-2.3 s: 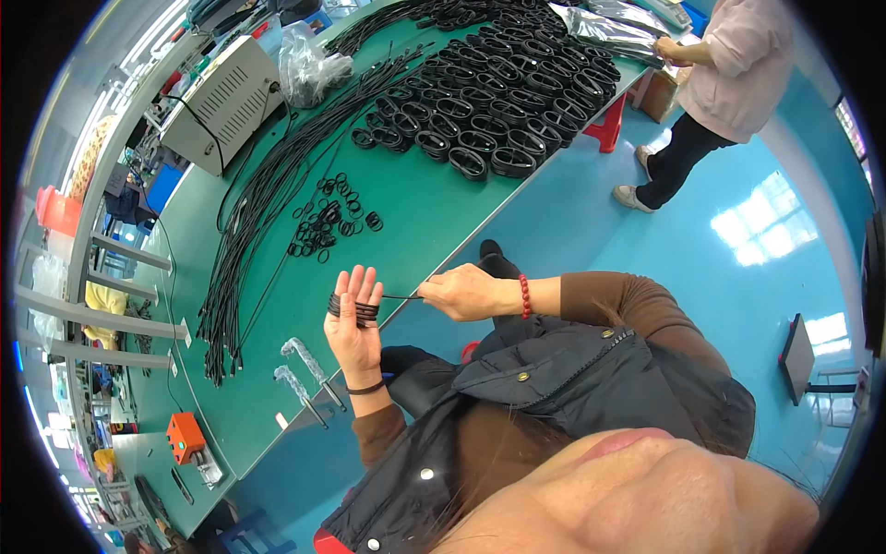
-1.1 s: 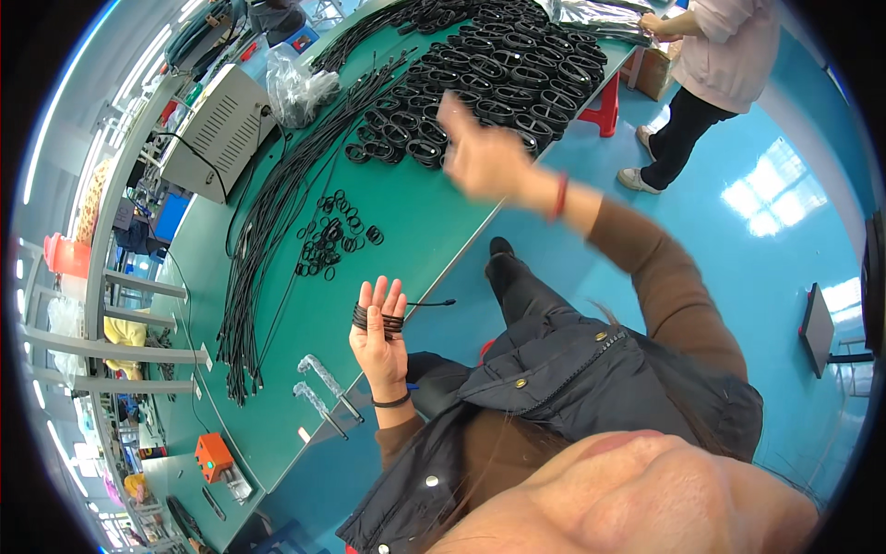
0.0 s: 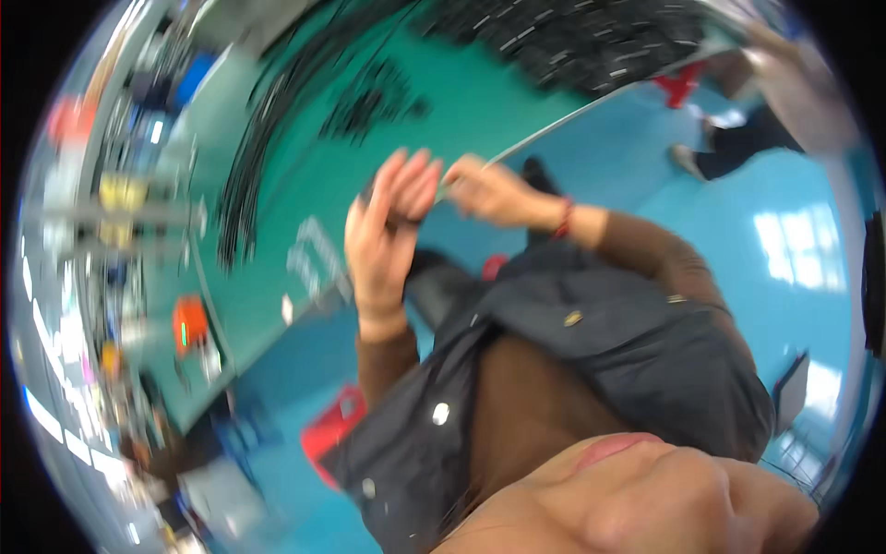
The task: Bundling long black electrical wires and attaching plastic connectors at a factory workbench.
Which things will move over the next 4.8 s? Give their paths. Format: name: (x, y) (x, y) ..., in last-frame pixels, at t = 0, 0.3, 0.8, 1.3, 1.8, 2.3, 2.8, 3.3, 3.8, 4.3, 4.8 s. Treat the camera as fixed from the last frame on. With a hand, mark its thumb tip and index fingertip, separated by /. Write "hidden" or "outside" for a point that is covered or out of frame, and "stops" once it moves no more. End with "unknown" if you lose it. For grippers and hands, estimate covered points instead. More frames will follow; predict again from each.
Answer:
black cable: (395, 208) (388, 194) (409, 190) (434, 208) (438, 192) (443, 182) (434, 178) (435, 184) (439, 186) (441, 189) (449, 188)
left hand: (382, 184)/(402, 157) (372, 178)/(385, 154) (423, 180)/(426, 159) (445, 201)/(457, 184) (455, 201)/(468, 199) (444, 197)/(445, 182) (437, 200)/(427, 174) (450, 211)/(458, 197) (453, 208)/(462, 199) (466, 217)/(471, 200) (475, 215)/(478, 197)
right hand: (456, 195)/(452, 191) (472, 196)/(462, 188) (454, 174)/(433, 167) (435, 173)/(417, 175) (424, 202)/(406, 203) (423, 191)/(429, 192) (415, 191)/(422, 180) (418, 195)/(417, 192) (427, 190)/(411, 171) (429, 204)/(424, 197) (432, 201)/(424, 195)

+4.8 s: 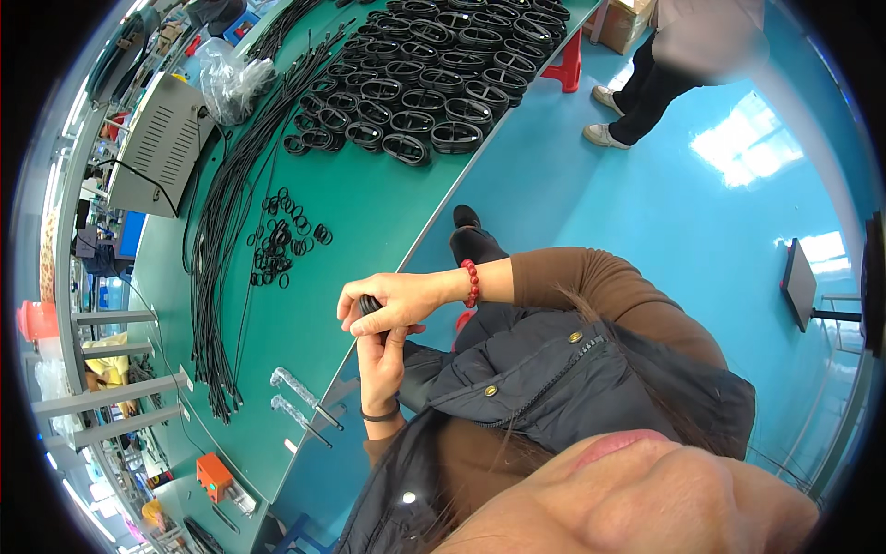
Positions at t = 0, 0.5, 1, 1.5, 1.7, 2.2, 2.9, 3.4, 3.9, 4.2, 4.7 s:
black cable: (371, 307) (381, 302) (372, 304) (385, 295) (401, 265) (401, 200) (405, 142) (408, 137) (391, 134) (387, 133) (379, 132)
left hand: (402, 322)/(400, 303) (409, 318)/(408, 301) (398, 317)/(400, 302) (410, 311)/(411, 293) (421, 284)/(420, 265) (421, 226)/(422, 209) (424, 160)/(428, 153) (428, 149)/(431, 146) (414, 147)/(415, 141) (411, 144)/(409, 142) (404, 138)/(404, 140)
right hand: (359, 328)/(353, 320) (369, 323)/(348, 311) (364, 326)/(347, 313) (379, 315)/(368, 305) (387, 283)/(376, 267) (384, 207)/(374, 198) (387, 140)/(382, 141) outside (471, 3)/outside (473, 4)/outside outside

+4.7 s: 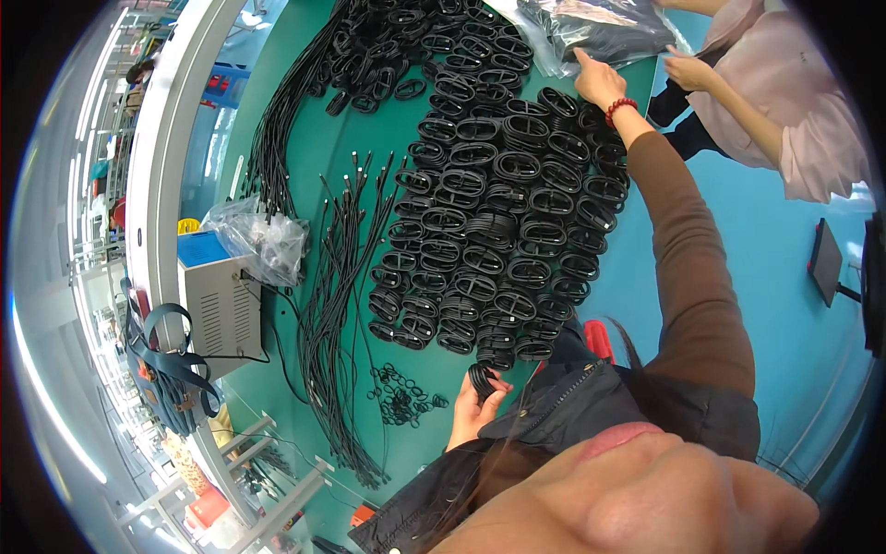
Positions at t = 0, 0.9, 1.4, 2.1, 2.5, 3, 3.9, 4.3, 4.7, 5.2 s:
black cable: (482, 381) (487, 387) (491, 390) (480, 429) (473, 467) (475, 458) (474, 451) (469, 450) (458, 452) (427, 432)
black rubber band: hidden hidden hidden hidden hidden hidden hidden hidden (397, 351) (437, 433)
right hand: (586, 75)/(576, 56) (524, 159)/(525, 122) (494, 399)/(468, 378) (476, 443)/(472, 435) (466, 465)/(449, 453) (478, 460)/(458, 456) (473, 452)/(454, 446) (458, 445)/(443, 436) (400, 352)/(393, 347) (442, 432)/(443, 429)

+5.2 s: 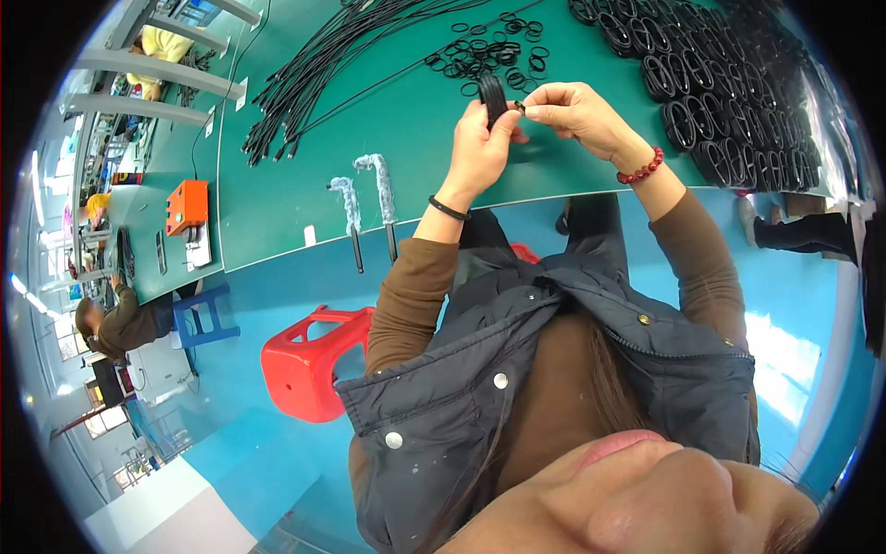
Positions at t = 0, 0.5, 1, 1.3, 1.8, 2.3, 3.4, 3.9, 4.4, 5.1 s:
black cable: (493, 101) (498, 126) (505, 138) (515, 148) (513, 154) (532, 153) (537, 160) (652, 75) (672, 9) hidden
black rubber band: (519, 107) (528, 136) (547, 131) (547, 112) (531, 153) hidden hidden hidden hidden hidden
black cable: (426, 58) (426, 58) (426, 58) (426, 58) (426, 58) (426, 58) (426, 58) (426, 58) (426, 58) (416, 21)
left hand: (509, 114)/(514, 111) (517, 139)/(521, 142) (523, 155)/(526, 158) (524, 172)/(526, 171) (530, 178)/(540, 175) (546, 176)/(553, 177) (544, 175)/(534, 161) (566, 174)/(553, 144) (480, 163)/(476, 145) (307, 29)/(303, 28)
right hand: (532, 110)/(530, 113) (538, 139)/(538, 142) (562, 153)/(539, 141) (582, 139)/(554, 119) (551, 168)/(527, 154) (519, 146)/(505, 138) (527, 127)/(512, 123) (643, 83)/(640, 61) (671, 16)/(682, 13) (435, 21)/(430, 13)

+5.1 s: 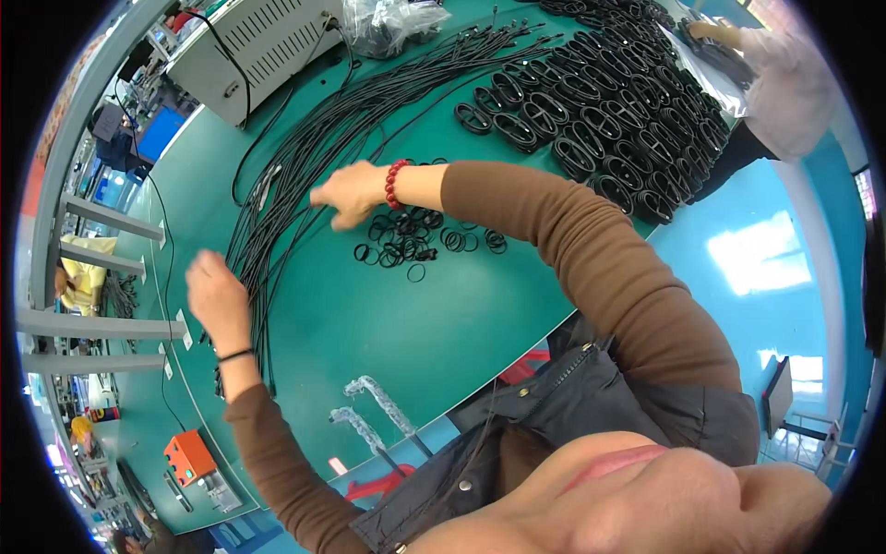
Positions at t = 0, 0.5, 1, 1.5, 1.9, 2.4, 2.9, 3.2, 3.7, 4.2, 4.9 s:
black cable: (316, 205) (280, 184) (211, 143) (478, 241) (512, 367) (538, 335) (506, 350) (496, 351) (483, 338) (524, 361) (525, 351)
left hand: (219, 264)/(214, 264) (151, 320)/(151, 318) (253, 327)/(267, 321) (608, 483)/(633, 460) (506, 383)/(496, 340) (592, 416)/(621, 392) (565, 399)/(585, 358) (548, 390)/(552, 345) (513, 375)/(518, 330) (570, 400)/(588, 370) (565, 391)/(573, 357)
right hand: (337, 204)/(327, 194) outside unknown

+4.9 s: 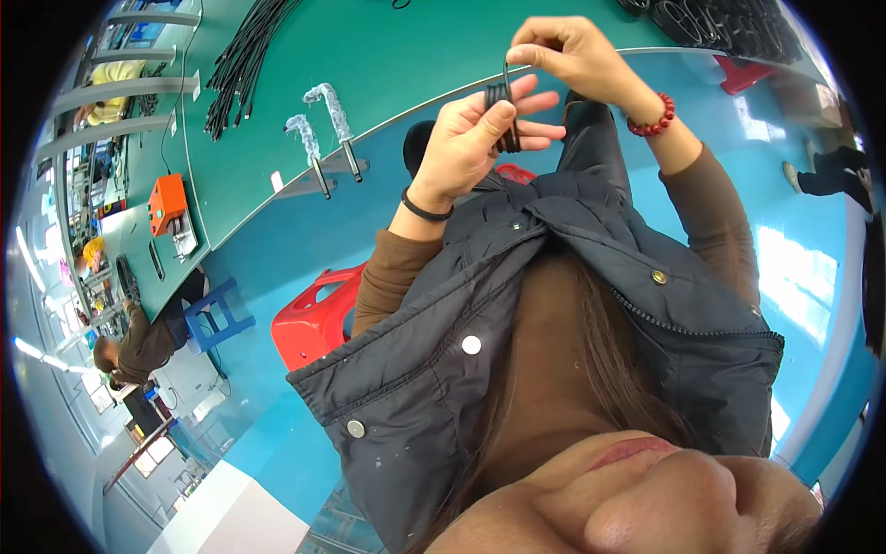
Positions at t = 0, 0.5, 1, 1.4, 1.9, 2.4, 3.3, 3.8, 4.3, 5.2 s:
black cable: (503, 116) (454, 77) (493, 88) (504, 87) (512, 87) (503, 80) (423, 59) (441, 7) (448, 26) (448, 46)
black rubber band: hidden hidden hidden hidden hidden hidden outside (471, 18) (485, 9) (468, 57)
left hand: (500, 100)/(525, 78) (451, 66)/(461, 39) (503, 85)/(526, 77) (515, 90)/(530, 74) (502, 99)/(502, 89) (515, 106)/(527, 107) (440, 71)/(449, 70) (454, 15)/(461, 14) (466, 39)/(473, 41) (466, 65)/(464, 53)
right hand: (518, 58)/(512, 60) (539, 124)/(533, 115) (502, 52)/(476, 80) (484, 79)/(479, 90) (486, 61)/(472, 80) (485, 77)/(473, 79) outside (483, 20)/(475, 26) (503, 30)/(479, 18) (524, 92)/(485, 67)

